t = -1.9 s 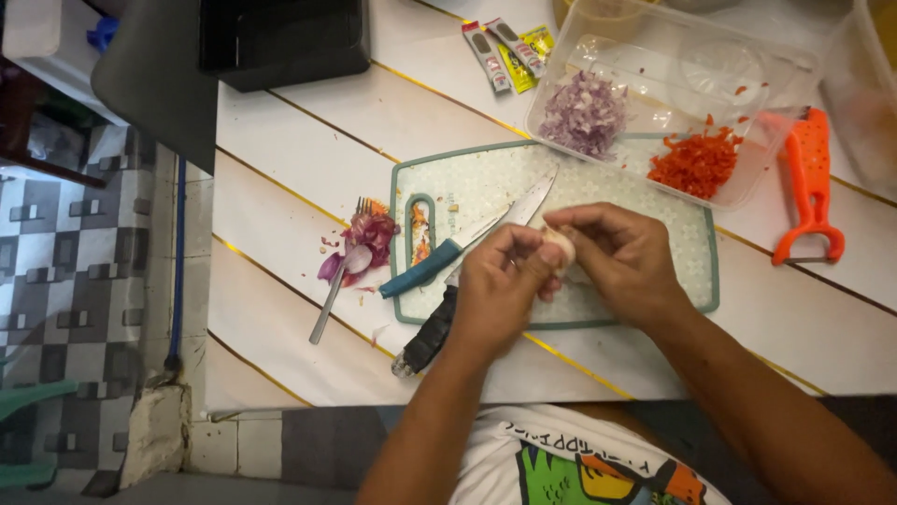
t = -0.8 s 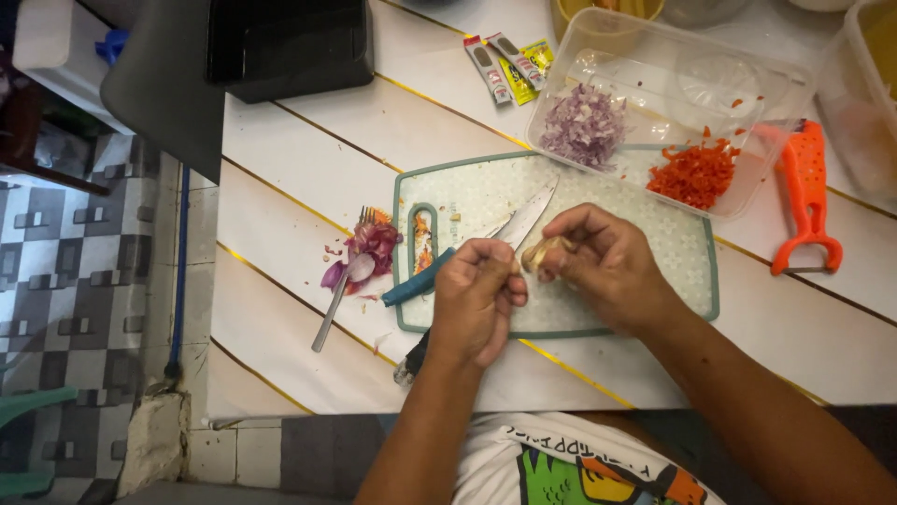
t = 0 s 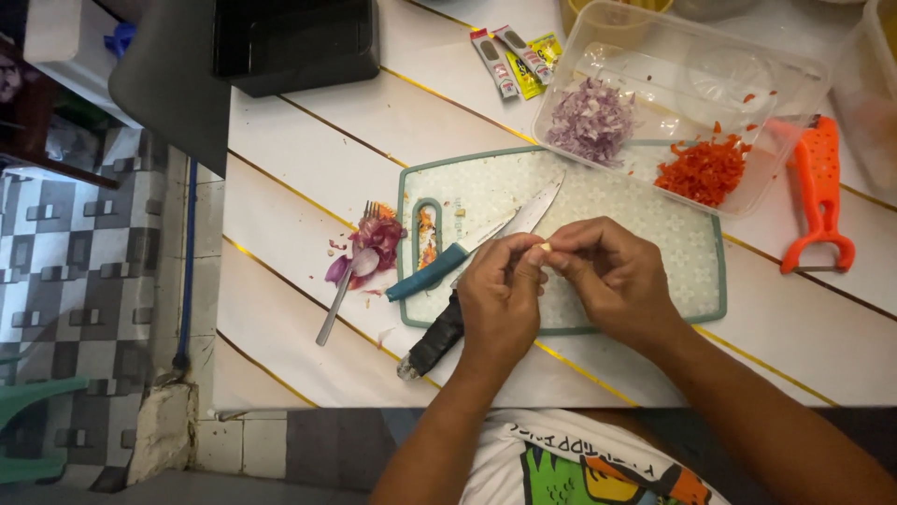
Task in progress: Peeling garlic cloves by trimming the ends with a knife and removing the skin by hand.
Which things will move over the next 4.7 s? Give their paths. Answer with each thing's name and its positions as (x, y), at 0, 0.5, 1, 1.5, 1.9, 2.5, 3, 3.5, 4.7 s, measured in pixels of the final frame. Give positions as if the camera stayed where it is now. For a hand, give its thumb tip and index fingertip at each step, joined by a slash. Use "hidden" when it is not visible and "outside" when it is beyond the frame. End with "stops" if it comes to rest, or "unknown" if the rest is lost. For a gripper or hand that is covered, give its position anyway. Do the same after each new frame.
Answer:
garlic clove: (544, 247) (538, 252) (508, 253) (499, 257) (499, 262) (510, 288) (517, 282) (508, 278) (489, 284)
left hand: (537, 245)/(541, 244) (519, 250)/(528, 258) (373, 257)/(370, 236) (470, 275)/(455, 238) (504, 271)/(502, 253) (509, 293)/(514, 301) (520, 284)/(522, 290) (512, 282)/(521, 293) (499, 294)/(496, 276)
right hand: (554, 253)/(556, 248) (549, 257)/(553, 246) (521, 266)/(517, 239) (511, 267)/(507, 245) (512, 273)/(506, 254) (508, 301)/(487, 270) (529, 266)/(513, 269) (521, 274)/(513, 273) (508, 273)/(511, 284)

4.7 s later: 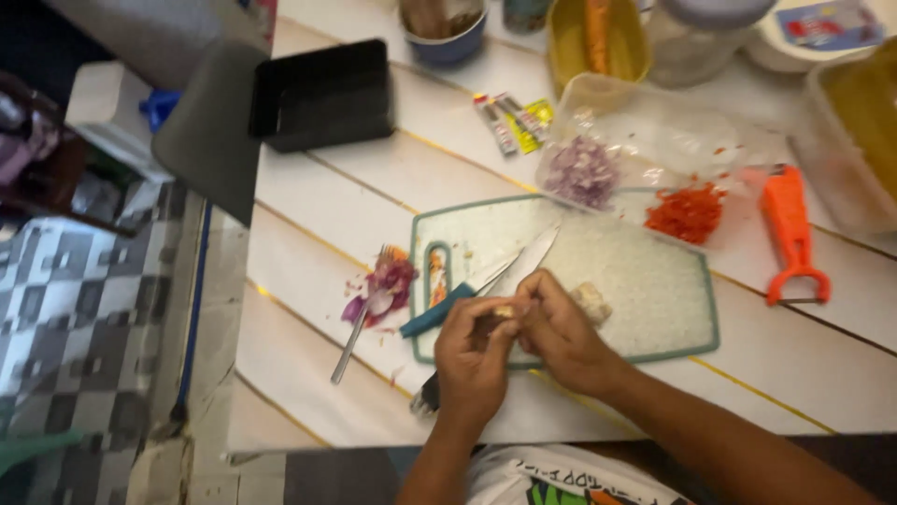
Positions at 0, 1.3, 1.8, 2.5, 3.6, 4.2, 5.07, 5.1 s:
large black-handled knife: (510, 278) (510, 278) (510, 278) (510, 278) (510, 278) (510, 278) (495, 313) (494, 312)
garlic clove: (503, 311) (501, 304) (505, 300) (526, 299) (543, 313) (533, 323) (520, 306) (519, 305)
left hand: (513, 320)/(509, 304) (493, 310)/(507, 320) (501, 311)/(502, 297) (520, 305)/(520, 294) (531, 316)/(535, 310) (522, 322)/(525, 314) (485, 345)/(470, 304) (484, 346)/(468, 306)
right hand: (520, 301)/(523, 312) (509, 315)/(513, 326) (519, 304)/(522, 327) (536, 298)/(532, 295) (557, 299)/(549, 299) (545, 316)/(525, 307) (528, 311)/(520, 291) (527, 311)/(519, 291)

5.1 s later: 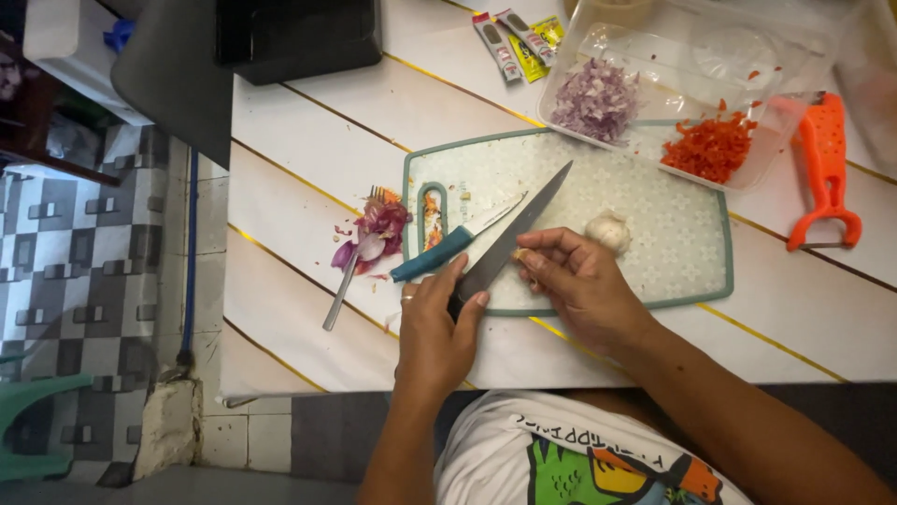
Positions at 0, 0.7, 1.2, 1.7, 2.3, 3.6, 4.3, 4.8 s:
large black-handled knife: (493, 261) (483, 262) (506, 270) (495, 266) (460, 272) (478, 281) (481, 280) (488, 268)
garlic clove: (520, 254) (512, 248) (507, 245) (500, 252) (490, 252) (487, 259) (502, 243) (513, 243)
left hand: (482, 297)/(465, 255) (489, 317)/(467, 270) (504, 314)/(489, 278) (488, 313)/(480, 275) (457, 319)/(458, 288) (452, 344)/(468, 322) (462, 319)/(464, 292) (487, 302)/(475, 260)
right hand: (529, 260)/(521, 239) (518, 243)/(517, 233) (511, 248)/(511, 236) (508, 264)/(508, 246) (504, 263)/(493, 247) (497, 257)/(494, 251) (519, 241)/(509, 231) (530, 242)/(520, 231)

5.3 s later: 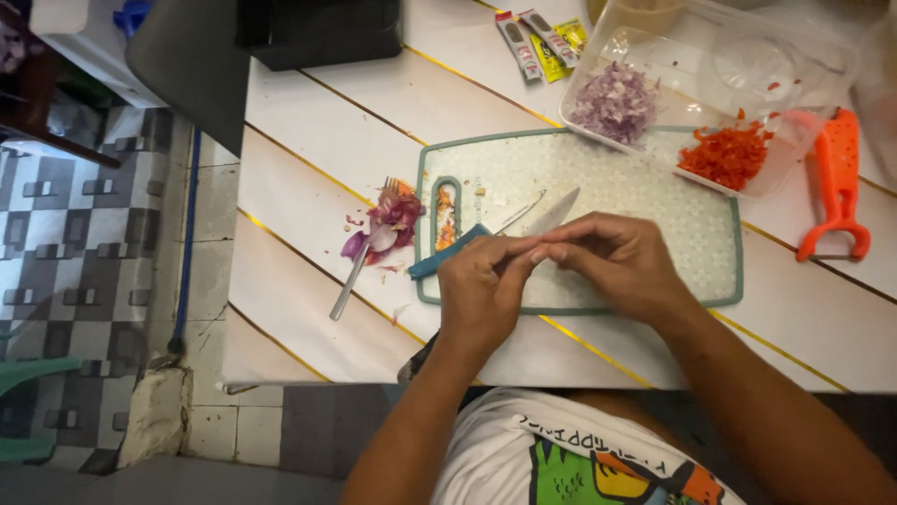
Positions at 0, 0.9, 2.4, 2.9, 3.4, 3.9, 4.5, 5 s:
large black-handled knife: (540, 229) (540, 229) (523, 252) (504, 263) (506, 268) (493, 272) (470, 271) (474, 292)
garlic bulb: hidden (627, 231) (631, 231) (631, 234) hidden hidden (636, 251) (636, 251)
garlic clove: (594, 250) (594, 250) (594, 250) (594, 250) (594, 250) (591, 252) (520, 280) (509, 273)
left hand: (546, 251)/(541, 240) (542, 279)/(546, 257) (503, 284)/(499, 246) (475, 271)/(472, 255) (491, 321)/(473, 286) (479, 321)/(467, 286) (464, 332)/(459, 294) (471, 348)/(469, 309)
right hand: (547, 251)/(546, 237) (617, 247)/(612, 213) (627, 241)/(630, 209) (641, 248)/(639, 206) (612, 254)/(600, 244) (593, 251)/(590, 252) (526, 288)/(519, 278) (516, 280)/(512, 269)

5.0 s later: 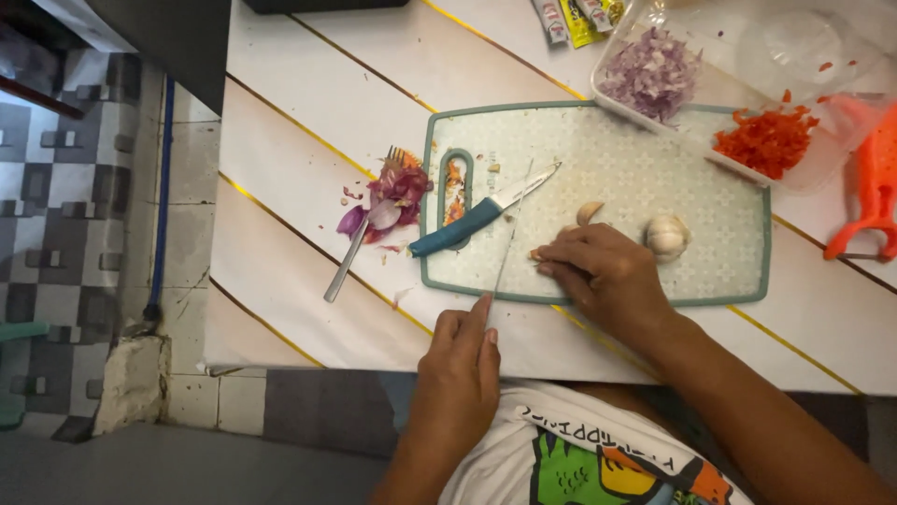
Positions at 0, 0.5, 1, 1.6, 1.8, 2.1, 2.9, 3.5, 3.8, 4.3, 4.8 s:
large black-handled knife: (499, 276) (517, 281) (523, 280) (518, 273) (520, 273) (515, 258) (562, 234) stops
garlic clove: (535, 255) (535, 255) (540, 257) (548, 249) (556, 242) (564, 242) (563, 267) (576, 277) (646, 238) (606, 267) (604, 272)
left hand: (491, 336)/(489, 294) (506, 346)/(506, 306) (503, 356)/(506, 307) (501, 332)/(502, 297) (503, 333)/(503, 295) (513, 307)/(495, 257) (550, 267)/(547, 265) (536, 259)/(539, 264) (546, 285)/(541, 261) (598, 291)/(589, 261) (584, 282)/(584, 269)
right hand: (541, 263)/(539, 251) (540, 259)/(535, 250) (542, 257)/(540, 250) (553, 251)/(551, 248) (563, 244)/(556, 238) (568, 241)/(562, 230) (567, 265)/(564, 262) (579, 281)/(583, 272) (652, 252)/(649, 249) (616, 279)/(613, 286) (612, 282)/(611, 295)

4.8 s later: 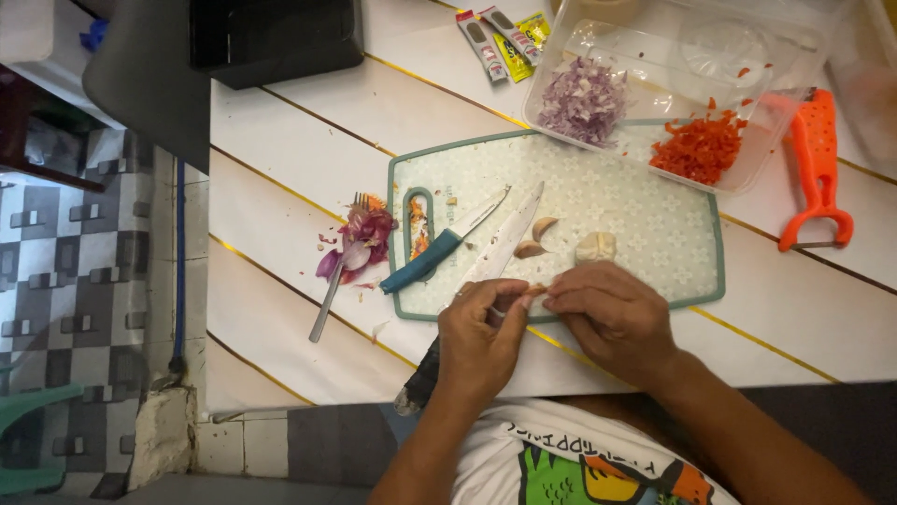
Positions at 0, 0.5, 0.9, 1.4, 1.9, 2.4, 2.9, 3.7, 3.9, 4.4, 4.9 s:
large black-handled knife: (489, 264) (489, 264) (476, 278) (474, 281) (444, 284) (440, 293) (437, 304) (443, 302) (444, 302) (436, 305) (462, 296)
garlic clove: (537, 290) (534, 266) (536, 266) (536, 266) hidden hidden hidden hidden hidden hidden hidden
garlic clove: (542, 227) (543, 227) (544, 226) (547, 253) (496, 281) (496, 268) (495, 263) (494, 257) (495, 256) (499, 255) (491, 258)
left hand: (528, 301)/(526, 288) (528, 280)/(521, 251) (477, 319)/(462, 289) (473, 330)/(458, 296) (451, 341)/(442, 299) (452, 345)/(447, 303) (459, 355)/(450, 311) (468, 356)/(458, 312) (466, 356)/(458, 314) (462, 354)/(457, 312) (486, 354)/(475, 311)
right hand: (550, 298)/(550, 311) (532, 243)/(531, 240) (553, 232)/(541, 213) (554, 253)/(549, 249) (498, 286)/(491, 271) (492, 267)/(491, 262) (490, 265)/(488, 262) (491, 256)/(488, 258) (491, 256)/(489, 254) (490, 253)/(491, 247) (490, 252)/(480, 250)

